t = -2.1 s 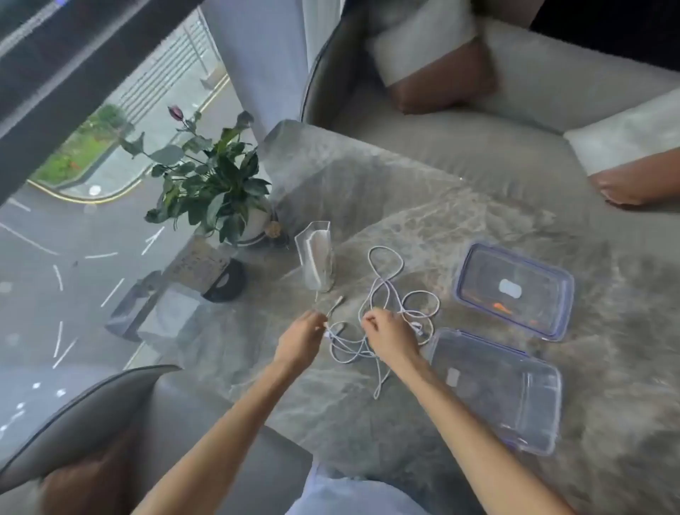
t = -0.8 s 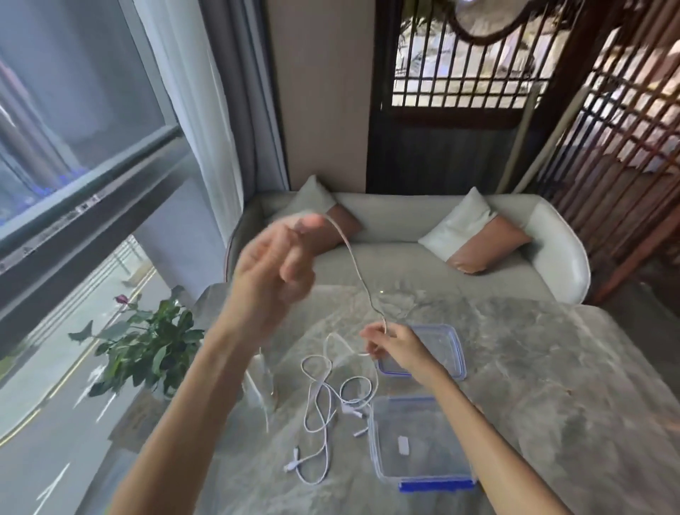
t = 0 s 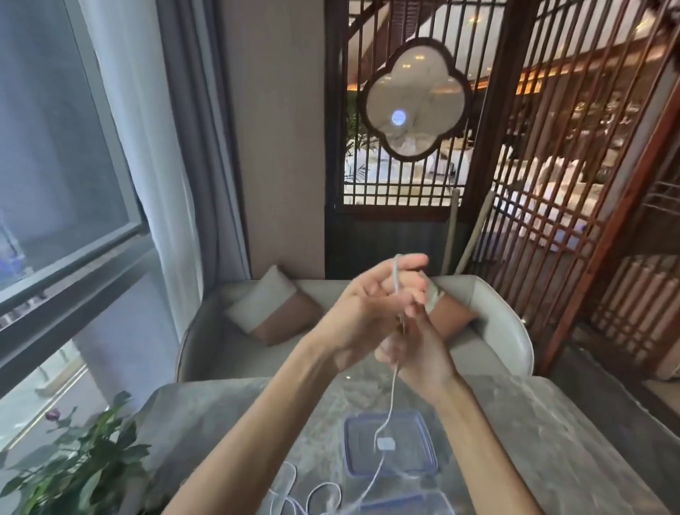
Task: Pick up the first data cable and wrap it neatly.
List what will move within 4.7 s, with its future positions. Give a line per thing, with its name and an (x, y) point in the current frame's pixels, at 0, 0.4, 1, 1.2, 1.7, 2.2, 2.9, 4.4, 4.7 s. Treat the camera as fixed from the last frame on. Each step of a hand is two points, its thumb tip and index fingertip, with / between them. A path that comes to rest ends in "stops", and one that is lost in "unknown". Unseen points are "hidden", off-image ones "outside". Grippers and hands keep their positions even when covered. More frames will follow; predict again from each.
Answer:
white data cable: (399, 340) (385, 344) (407, 282) (391, 287) (391, 274) (404, 293) (400, 328) (401, 351) (454, 346)
left hand: (413, 305)/(429, 268) (371, 260)/(391, 266) (382, 235)/(411, 228) (387, 257)/(398, 262) (372, 237)/(407, 248) (384, 262)/(433, 275) (378, 297)/(421, 310) (388, 334)/(413, 364) (346, 327)/(357, 335)
right hand: (406, 298)/(380, 308) (390, 371)/(397, 388) (398, 300)/(392, 328) (397, 328)/(403, 341) (396, 333)/(395, 351) (412, 310)/(402, 330) (392, 353)/(405, 383) (405, 360)/(396, 350) (464, 352)/(463, 336)

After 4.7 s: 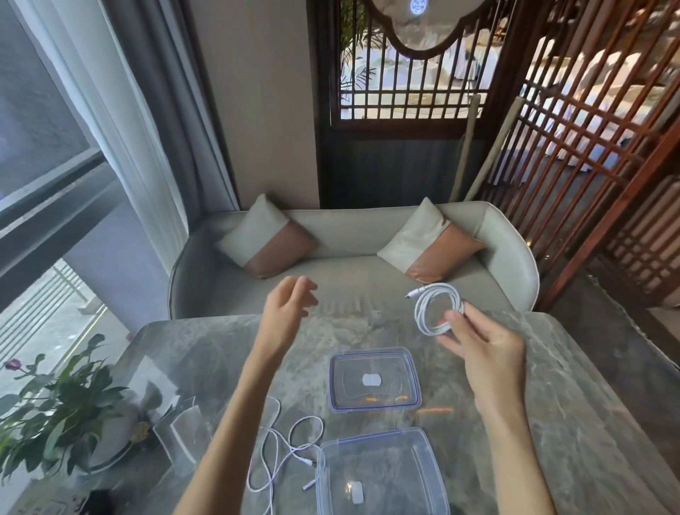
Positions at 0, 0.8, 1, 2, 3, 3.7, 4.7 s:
white data cable: (437, 309) (373, 316) (375, 320) (379, 317) (377, 329) (365, 331) (360, 350)
left hand: (306, 280)/(319, 290) (368, 310)/(353, 307) (348, 303)/(354, 303) (380, 325)/(371, 285) (384, 339)/(380, 304) (313, 362)/(346, 327) (357, 329)/(358, 337)
right hand: (451, 314)/(451, 296) (387, 314)/(375, 299) (390, 318)/(379, 306) (398, 312)/(396, 299) (395, 324)/(384, 312) (383, 321)/(373, 309) (375, 351)/(365, 329)

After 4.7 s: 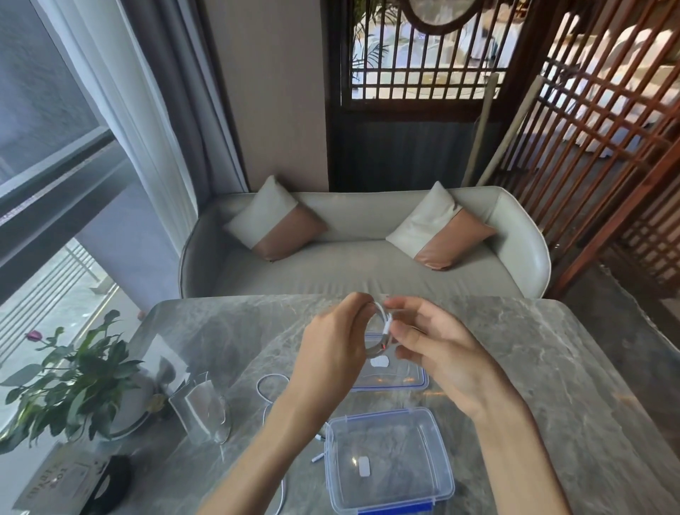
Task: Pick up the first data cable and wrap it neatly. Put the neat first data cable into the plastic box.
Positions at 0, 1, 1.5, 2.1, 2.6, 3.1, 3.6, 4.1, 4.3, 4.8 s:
white data cable: (376, 327) (367, 417) (355, 423) (362, 399) (374, 391) (367, 392) (362, 427) (341, 447) stops
left hand: (373, 306)/(373, 315) (355, 413)/(353, 402) (357, 417)/(358, 415) (358, 385)/(366, 396) (363, 381)/(373, 385) (353, 380)/(358, 387) (346, 417)/(352, 428) (326, 463)/(324, 444) (327, 461)/(323, 443) (297, 458)/(299, 450)
right hand: (391, 328)/(381, 307) (381, 424)/(374, 413) (363, 428)/(359, 415) (371, 391)/(367, 380) (378, 391)/(370, 389) (375, 394)/(385, 400) (372, 425)/(371, 414) (351, 445)/(352, 441) (355, 441)/(358, 439) (373, 441)/(366, 433)

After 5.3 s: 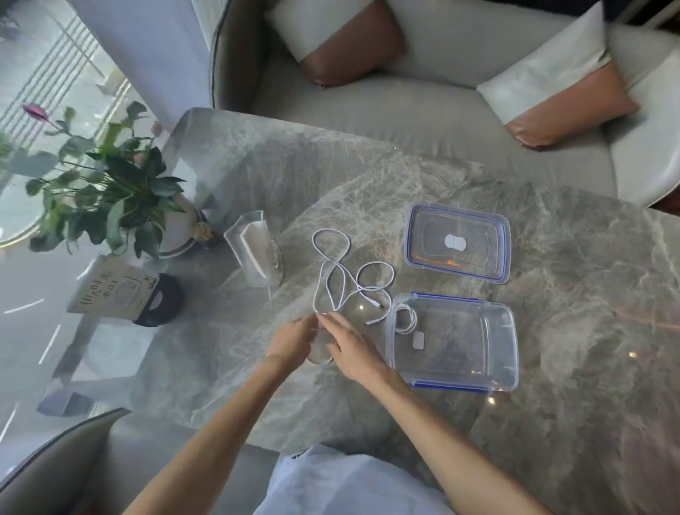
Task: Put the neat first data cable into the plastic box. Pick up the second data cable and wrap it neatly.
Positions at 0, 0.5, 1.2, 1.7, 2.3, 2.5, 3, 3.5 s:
white data cable: (329, 287) (376, 297) (657, 268) outside (669, 209) (615, 153) outside outside
left hand: (306, 335)/(315, 330) (392, 270)/(419, 259) outside unknown
right hand: (330, 344)/(319, 313) (362, 255)/(348, 265) outside outside outside outside outside/(641, 197) unknown

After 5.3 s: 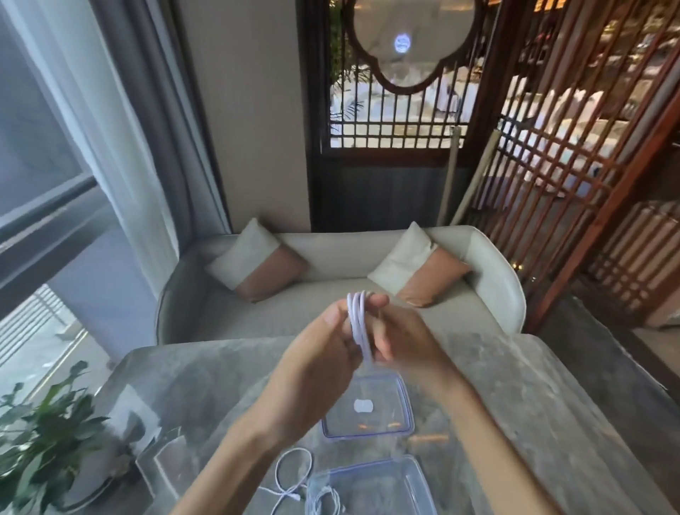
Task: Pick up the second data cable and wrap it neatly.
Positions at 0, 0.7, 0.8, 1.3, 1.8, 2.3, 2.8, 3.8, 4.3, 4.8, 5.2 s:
white data cable: (359, 324) (357, 333) (361, 341) (372, 363) (380, 359) (380, 366) (380, 361) (378, 376) (362, 366) (364, 384) (359, 358)
left hand: (373, 302)/(396, 305) (365, 335)/(367, 347) (368, 341)/(382, 352) (370, 348)/(376, 356) (381, 358)/(390, 350) (357, 357)/(359, 366) (361, 364)/(361, 362) (369, 363)/(365, 387) (348, 345)/(344, 375) (357, 367)/(357, 396) (339, 360)/(350, 365)
right hand: (359, 308)/(351, 335) (360, 358)/(368, 342) (360, 373)/(365, 312) (371, 357)/(363, 335) (376, 345)/(368, 332) (382, 347)/(366, 345) (380, 341)/(365, 336) (375, 361)/(366, 337) (388, 378)/(380, 341) (370, 400)/(359, 362) (364, 376)/(356, 344)

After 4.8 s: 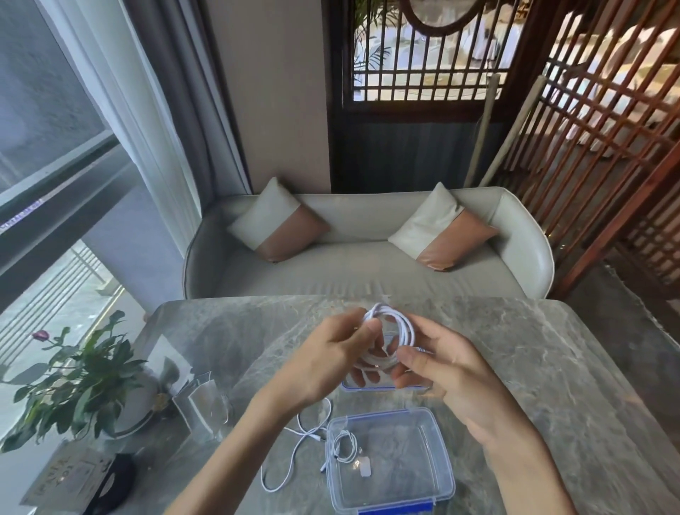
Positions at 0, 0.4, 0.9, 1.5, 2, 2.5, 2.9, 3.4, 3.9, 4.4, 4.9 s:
white data cable: (387, 337) (383, 312) (374, 314) (383, 318) (370, 327) (384, 327) (378, 331) (388, 343) (386, 405) (390, 387) (385, 385)
left hand: (380, 320)/(379, 347) (362, 312)/(372, 318) (337, 297)/(360, 295) (387, 315)/(391, 291) (362, 320)/(373, 312) (384, 328)/(383, 323) (367, 324)/(372, 316) (354, 315)/(364, 319) (383, 403)/(377, 376) (368, 385)/(385, 366) (372, 394)/(396, 385)
right hand: (393, 351)/(382, 315) (387, 329)/(379, 298) (382, 327)/(377, 297) (393, 323)/(391, 295) (380, 331)/(378, 302) (394, 332)/(394, 305) (394, 336)/(390, 314) (395, 353)/(394, 345) (389, 410)/(390, 400) (395, 388)/(391, 373) (398, 381)/(390, 362)

